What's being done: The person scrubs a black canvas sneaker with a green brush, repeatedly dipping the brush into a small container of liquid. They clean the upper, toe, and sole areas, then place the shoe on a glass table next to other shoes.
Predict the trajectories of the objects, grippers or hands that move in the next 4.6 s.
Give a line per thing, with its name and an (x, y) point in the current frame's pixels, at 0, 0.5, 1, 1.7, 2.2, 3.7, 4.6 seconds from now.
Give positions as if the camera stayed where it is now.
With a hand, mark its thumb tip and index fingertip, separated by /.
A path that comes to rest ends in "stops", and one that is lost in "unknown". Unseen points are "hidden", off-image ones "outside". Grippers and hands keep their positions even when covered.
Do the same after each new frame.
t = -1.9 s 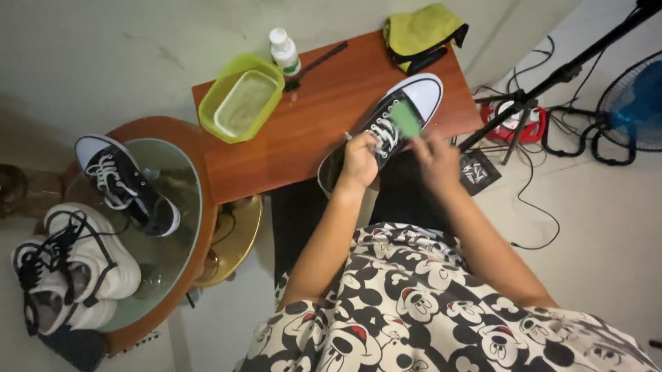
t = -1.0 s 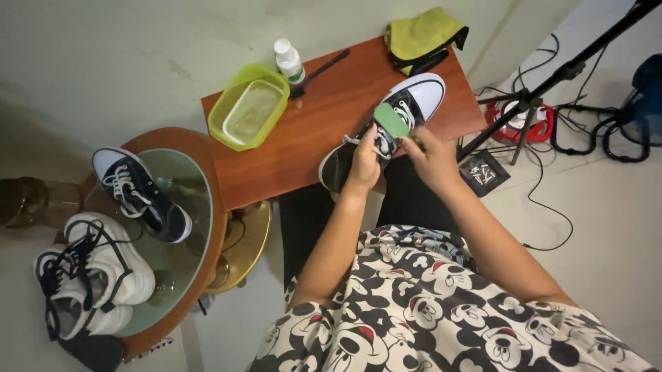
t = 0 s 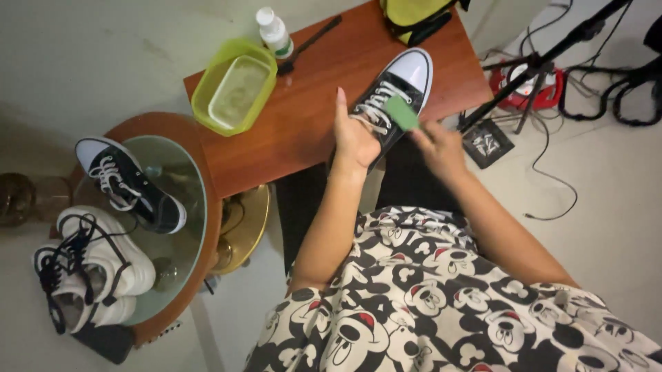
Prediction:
black canvas sneaker with white laces: (384, 112) (387, 110) (391, 109) (393, 107) (395, 109) (393, 99) (397, 95)
green scrub brush: (403, 115) (407, 106) (411, 100) (404, 112) (405, 117) (418, 101) (438, 93)
left hand: (334, 81)/(381, 86) (344, 76)/(382, 87) (349, 81)/(385, 90) (377, 82)/(395, 87) (381, 95)/(388, 98) (386, 85)/(394, 82) (392, 91)/(397, 82)
right hand: (413, 132)/(419, 134) (416, 124)/(420, 131) (418, 117)/(424, 127) (411, 130)/(418, 139) (410, 134)/(418, 142) (424, 120)/(432, 132) (445, 110)/(449, 117)

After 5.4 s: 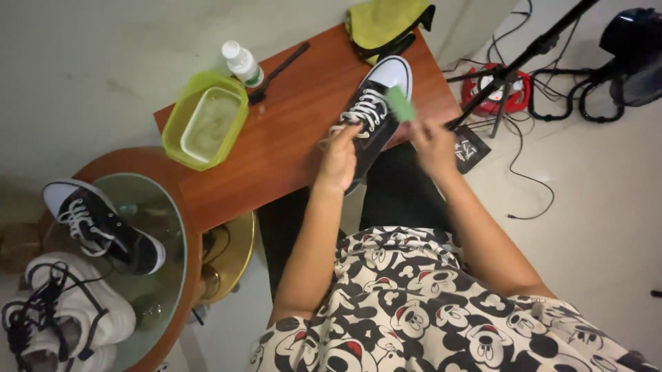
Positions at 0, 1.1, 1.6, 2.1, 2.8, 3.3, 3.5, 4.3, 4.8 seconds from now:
black canvas sneaker with white laces: (365, 121) (373, 115) (373, 117) (364, 122) (373, 128) stops
green scrub brush: (401, 106) (376, 118) (423, 84) (446, 96) (387, 125) (388, 130) (405, 113) (426, 99) (406, 115)
left hand: (360, 123)/(363, 114) (354, 103)/(354, 106) (360, 95)/(333, 122) (371, 126)/(368, 120) (376, 150)/(375, 143) (374, 152)/(373, 142) (374, 147)/(369, 143) (369, 126)/(363, 126) (361, 132)/(364, 128)
right hand: (412, 125)/(418, 136) (389, 134)/(394, 147) (433, 101)/(434, 121) (458, 113)/(452, 113) (404, 128)/(407, 131) (404, 127)/(404, 132) (424, 116)/(425, 119) (436, 103)/(441, 111) (419, 119)/(422, 125)

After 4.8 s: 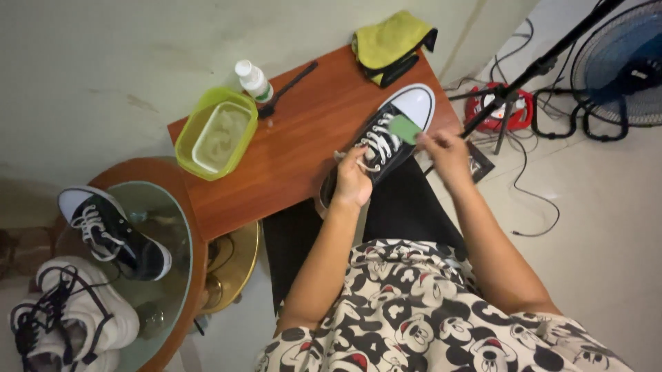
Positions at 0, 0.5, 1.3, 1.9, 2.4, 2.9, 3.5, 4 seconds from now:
green scrub brush: (407, 130) (429, 118) (389, 142) (410, 126) (409, 119) (436, 119) (441, 121) (450, 124)
left hand: (364, 147)/(366, 142) (363, 143)/(374, 132) (352, 138)/(366, 129) (349, 136)/(369, 133) (345, 138)/(365, 139) (363, 126)/(368, 128) (319, 138)/(328, 126) (352, 126)/(355, 123)
right hand: (420, 135)/(423, 140) (438, 124)/(442, 132) (402, 141)/(407, 144) (427, 130)/(437, 139) (422, 121)/(429, 126) (446, 122)/(451, 129) (450, 123)/(454, 132) (457, 126)/(459, 135)

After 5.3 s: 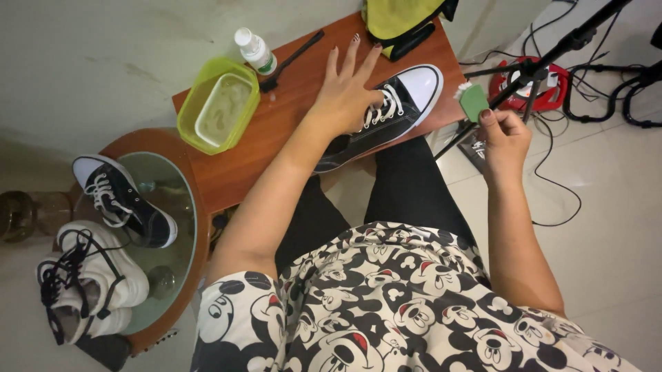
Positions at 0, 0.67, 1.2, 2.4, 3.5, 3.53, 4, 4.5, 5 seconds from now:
black canvas sneaker with white laces: (375, 117) (375, 117) (375, 117) (375, 117) (363, 121) (362, 121) (370, 122) (370, 119) (380, 121)
green scrub brush: (475, 103) (481, 103) (480, 103) (468, 109) (452, 109) (452, 111) (450, 106) (415, 117) (404, 126)
left hand: (357, 110)/(374, 109) (356, 99)/(361, 104) (358, 99)/(360, 99) (363, 111)/(368, 105) (337, 180)/(322, 154) (336, 177)/(322, 153) (332, 171)/(312, 158) (341, 182)/(317, 147) (348, 184)/(328, 152)
right hand: (484, 110)/(485, 124) (491, 109)/(490, 123) (489, 110)/(490, 122) (480, 116)/(481, 124) (468, 114)/(470, 123) (468, 115)/(470, 124) (463, 106)/(467, 118) (438, 115)/(450, 116) (421, 122)/(436, 129)

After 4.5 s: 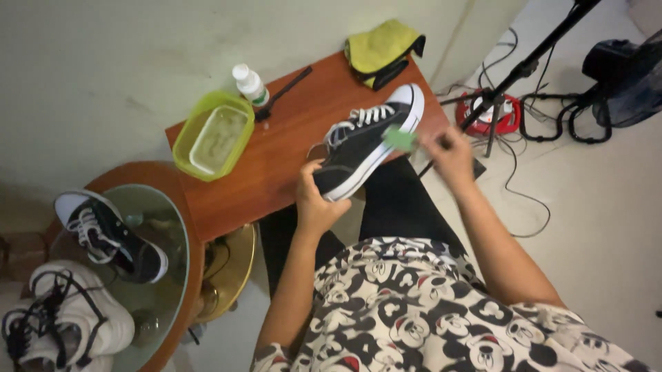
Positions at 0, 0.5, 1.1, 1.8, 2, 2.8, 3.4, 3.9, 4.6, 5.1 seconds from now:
black canvas sneaker with white laces: (363, 143) (372, 143) (370, 145) (376, 151) (377, 149) (383, 139) (379, 135) (374, 133) (378, 134) (383, 136)
green scrub brush: (401, 139) (393, 148) (421, 131) (419, 136) (425, 132) (394, 158) (400, 142) (393, 145) (391, 157) (395, 148)
left hand: (342, 199)/(319, 167) (349, 201)/(331, 171) (347, 202)/(331, 172) (347, 203)/(339, 176) (349, 203)/(341, 176) (361, 201)/(347, 173) (361, 199)/(344, 170) (360, 200)/(332, 166) (370, 192)/(337, 159) (368, 198)/(341, 165)
right hand: (422, 137)/(432, 137) (408, 143)/(422, 148) (433, 130)/(446, 133) (436, 137)/(453, 135) (439, 134)/(457, 131) (408, 157)/(417, 158) (417, 141)/(426, 145) (406, 142)/(416, 149) (405, 151)/(417, 149) (414, 145)/(428, 146)

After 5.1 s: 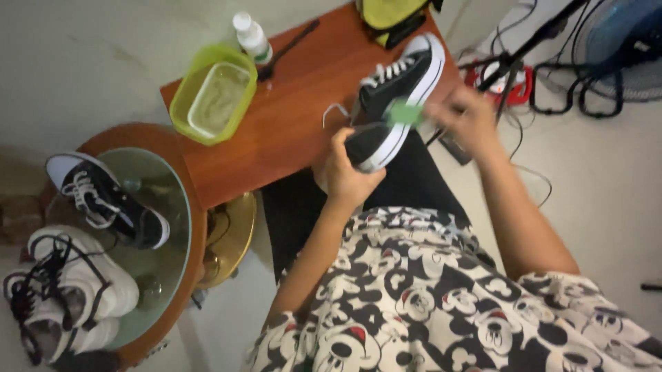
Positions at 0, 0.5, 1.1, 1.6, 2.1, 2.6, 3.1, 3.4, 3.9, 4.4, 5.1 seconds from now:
black canvas sneaker with white laces: (394, 100) (391, 98) (403, 106) (402, 108) (390, 112) (390, 113) (381, 103) (379, 103) (374, 105) (379, 97) (372, 105)
green scrub brush: (407, 114) (403, 112) (396, 150) (412, 125) (435, 100) (440, 89) (424, 106) (416, 108) (419, 107) (420, 102) (447, 92)
left hand: (377, 167)/(350, 130) (374, 166)/(349, 127) (379, 164)/(365, 132) (370, 166)/(361, 136) (359, 166)/(350, 133) (348, 164)/(346, 134) (330, 151)/(334, 123) (324, 155)/(324, 131) (327, 135)/(314, 124) (333, 138)/(324, 116) (346, 128)/(345, 110)
right hand: (427, 110)/(443, 112) (423, 107)/(440, 110) (411, 141)/(428, 139) (427, 118)/(444, 121) (448, 97)/(456, 101) (458, 93)/(465, 98) (440, 108)/(450, 114) (431, 111)/(448, 123) (431, 112)/(448, 110) (432, 105)/(449, 106) (456, 99)/(474, 103)

